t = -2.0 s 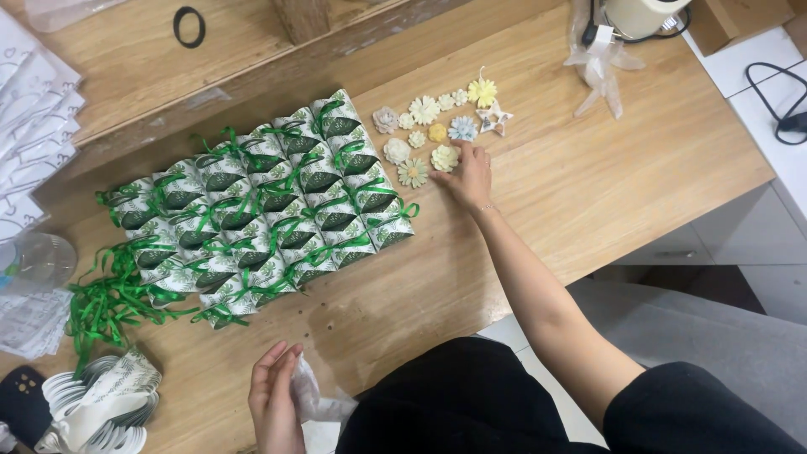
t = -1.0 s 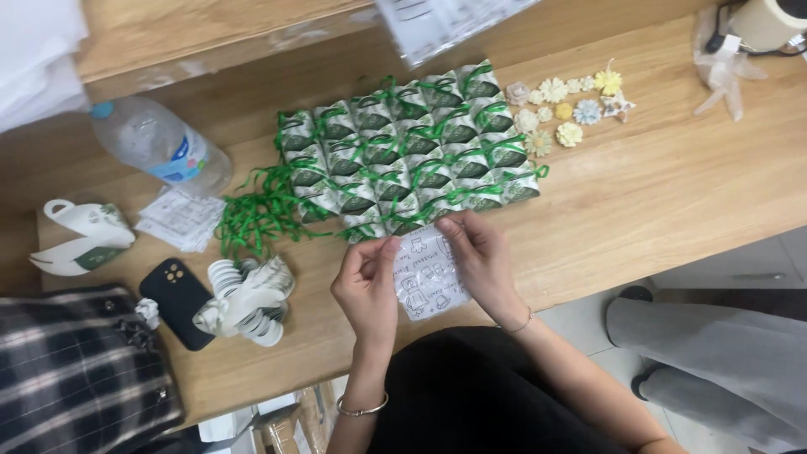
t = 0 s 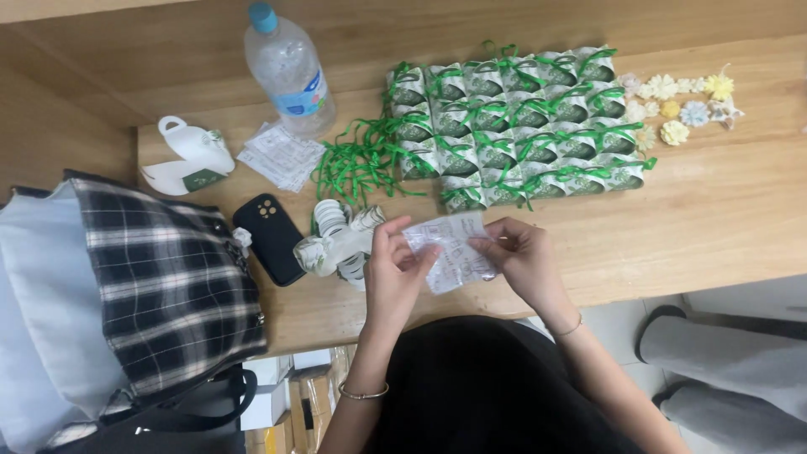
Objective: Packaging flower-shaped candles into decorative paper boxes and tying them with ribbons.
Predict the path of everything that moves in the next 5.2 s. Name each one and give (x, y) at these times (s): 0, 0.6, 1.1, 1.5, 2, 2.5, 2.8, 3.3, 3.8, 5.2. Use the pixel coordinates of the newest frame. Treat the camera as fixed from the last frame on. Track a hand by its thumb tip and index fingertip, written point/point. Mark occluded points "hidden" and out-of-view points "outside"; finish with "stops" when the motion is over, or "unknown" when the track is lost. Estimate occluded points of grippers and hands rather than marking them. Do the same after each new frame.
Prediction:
printed plastic pouch: (451, 250) (369, 228) (284, 148) (287, 142) (287, 144) (280, 152) stops
green leaf-print paper box: (462, 195) (462, 195) (462, 195) (462, 195) (462, 195) (462, 195) (453, 194) (451, 229) (446, 236) (439, 244)
green satin ribbon: (462, 197) (462, 197) (462, 197) (462, 197) (462, 197) (462, 197) (451, 195) (450, 221) (445, 218) (455, 231)
left hand: (439, 250)/(408, 222) (365, 235)/(362, 213) (286, 154)/(268, 138) (296, 147)/(288, 137) (304, 151)/(302, 130) (280, 134)/(277, 127) (377, 268)/(378, 265) (434, 256)/(418, 222) (466, 259)/(430, 205) (457, 264)/(430, 207)
right hand: (476, 243)/(477, 239) (461, 218)/(459, 211) (483, 230)/(473, 223) (470, 231)/(465, 225) (468, 239)/(465, 229) (491, 230)/(490, 215) (456, 202)/(459, 170) (464, 226)/(464, 205) (484, 228)/(486, 214) (474, 238)/(480, 228)

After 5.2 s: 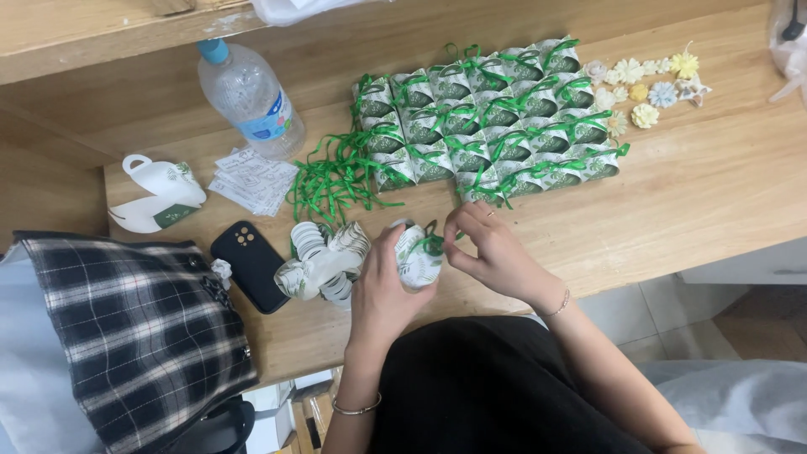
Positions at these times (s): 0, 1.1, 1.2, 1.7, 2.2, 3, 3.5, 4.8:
green leaf-print paper box: (417, 256) (362, 259) (373, 251) (412, 247) (395, 249) (425, 280) (444, 270) (404, 222)
left hand: (435, 278)/(400, 225) (381, 282)/(340, 231) (390, 281)/(349, 229) (405, 283)/(368, 211) (418, 270)/(374, 224) (428, 296)/(409, 249) (461, 335)/(425, 222) (414, 240)/(378, 207)
right hand: (448, 252)/(453, 241) (363, 244)/(355, 202) (377, 268)/(367, 208) (424, 275)/(418, 212) (435, 274)/(428, 223) (439, 242)/(445, 229) (429, 184)/(429, 187) (433, 217)/(437, 193)

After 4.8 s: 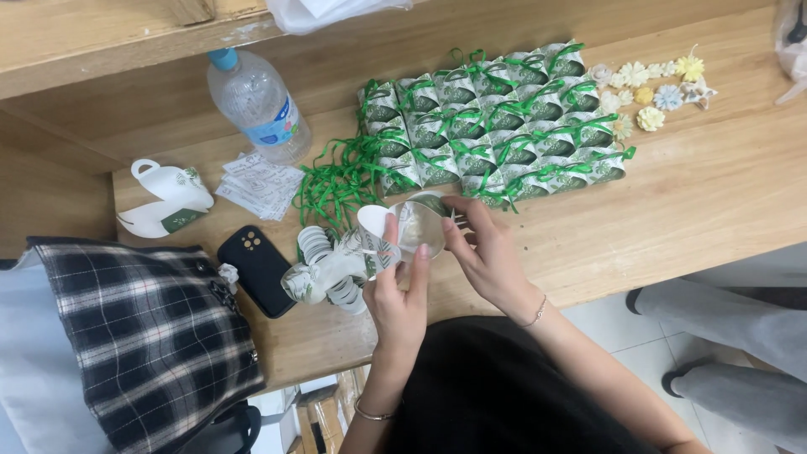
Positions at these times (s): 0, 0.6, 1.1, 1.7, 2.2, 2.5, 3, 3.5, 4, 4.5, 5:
green leaf-print paper box: (415, 230) (406, 226) (418, 234) (412, 256) (362, 252) (327, 273) (334, 284) (332, 277) (335, 273) (336, 272) (334, 266)
printed plastic pouch: (415, 231) (409, 224) (421, 224) (423, 251) (469, 229) (465, 240) (456, 248) (454, 250) (453, 252) (457, 250) (459, 242)
left hand: (426, 248)/(389, 215) (404, 252)/(372, 217) (416, 267)/(377, 218) (426, 284)/(385, 238) (362, 267)/(338, 241) (325, 287)/(312, 274) (340, 297)/(316, 286) (335, 272)/(306, 262) (341, 275)/(317, 261) (337, 285)/(325, 266) (350, 281)/(346, 270)
right hand: (444, 224)/(448, 201) (482, 202)/(462, 192) (492, 203)/(494, 186) (424, 279)/(416, 233) (473, 242)/(463, 218) (469, 247)/(460, 226) (462, 256)/(454, 235) (461, 258)/(453, 237) (460, 258)/(451, 237) (463, 255)/(457, 236) (473, 242)/(469, 218)

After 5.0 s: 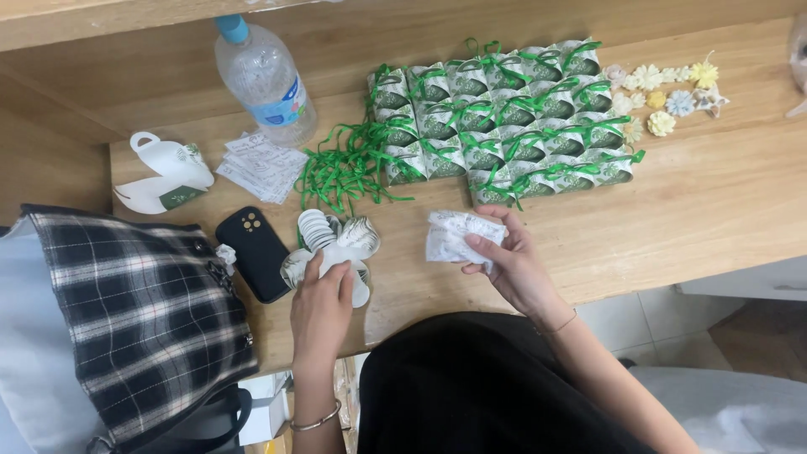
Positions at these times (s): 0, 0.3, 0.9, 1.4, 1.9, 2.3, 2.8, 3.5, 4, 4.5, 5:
printed plastic pouch: (463, 238) (460, 239) (454, 239) (448, 254) (443, 245) (447, 245) (457, 224) (420, 212) (408, 205) (423, 206) (332, 214)
small cream flower candle: hidden hidden hidden hidden hidden hidden (450, 217) (393, 212) (386, 208) (434, 232) (445, 228)
left hand: (350, 271)/(346, 260) (452, 251)/(455, 243) (437, 241)/(434, 222) (464, 259)/(454, 224) (467, 251)/(450, 214) (452, 254)/(441, 226) (392, 221)/(456, 236) (367, 201)/(379, 174) (362, 205)/(368, 170) (384, 214)/(391, 161) (263, 229)/(278, 180)
right hand: (477, 239)/(475, 214) (459, 253)/(466, 219) (489, 225)/(481, 211) (459, 245)/(470, 210) (460, 234)/(470, 218) (502, 207)/(490, 216) (458, 254)/(455, 237) (476, 246)/(468, 236) (472, 229)/(457, 214) (459, 225)/(435, 216) (463, 223)/(439, 219)

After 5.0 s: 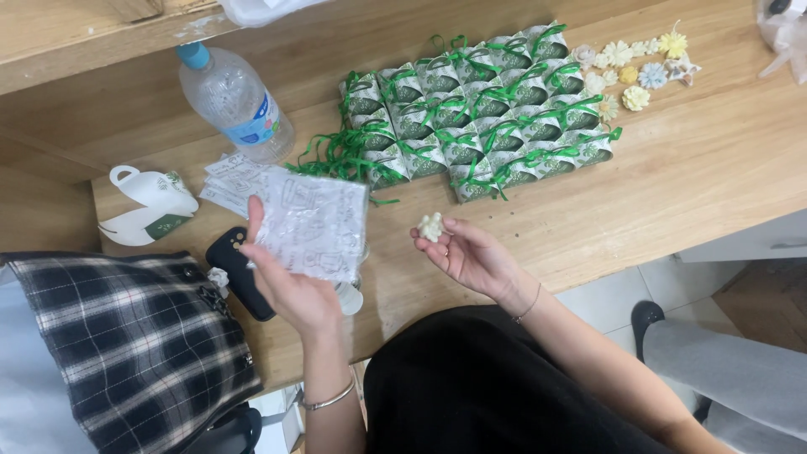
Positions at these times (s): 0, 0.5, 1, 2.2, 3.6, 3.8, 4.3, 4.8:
printed plastic pouch: (313, 227) (313, 259) (316, 262) (327, 262) (562, 201) (617, 185) (618, 195) (732, 149)
small cream flower candle: (431, 227) (444, 176) (454, 162) (456, 160) (683, 135) (689, 113) (646, 92) (649, 91)
left hand: (242, 250)/(254, 198) (247, 269)/(266, 229) (250, 268)/(272, 230) (265, 262)/(289, 229) (510, 181)/(512, 173) (560, 169)/(558, 164) (568, 183)/(560, 175) (682, 141)/(668, 143)
right hand: (448, 220)/(424, 219) (463, 174)/(449, 169) (471, 172)/(458, 138) (464, 170)/(455, 149) (699, 134)/(712, 116) (701, 110)/(714, 95) (660, 92)/(672, 76) (663, 149)/(659, 153)

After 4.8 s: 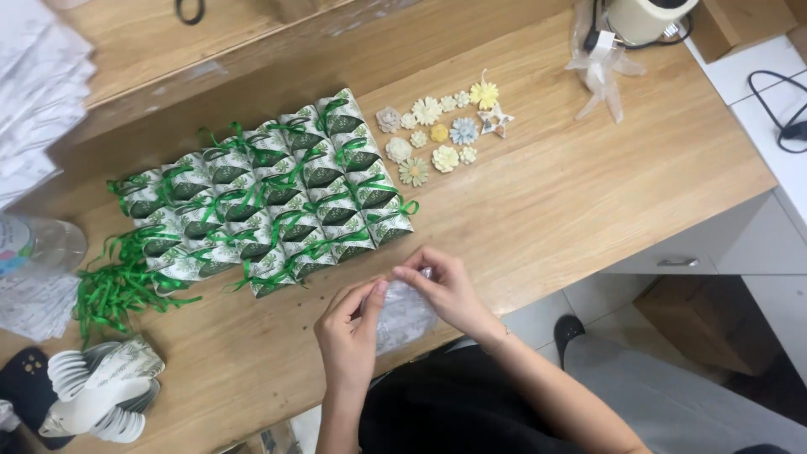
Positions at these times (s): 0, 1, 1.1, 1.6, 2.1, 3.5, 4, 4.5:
printed plastic pouch: (401, 313) (144, 402) (134, 442) outside (7, 309) (26, 305) stops
green leaf-print paper box: (269, 274) (269, 274) (269, 274) (269, 274) (269, 274) (269, 274) (282, 272) (243, 304)
green satin ribbon: (274, 279) (274, 279) (274, 279) (274, 279) (274, 279) (274, 279) (285, 279) (241, 309)
left hand: (381, 287)/(381, 280) (86, 432)/outside outside outside outside (176, 329)/(140, 285) (268, 301)/(255, 267) (242, 331)/(212, 283)
right hand: (400, 273)/(403, 274) (195, 389)/(190, 379) (177, 421)/(171, 409) (128, 386)/(120, 374) (168, 386)/(170, 378) (202, 376)/(232, 353) (325, 331)/(341, 296) (252, 338)/(248, 318)

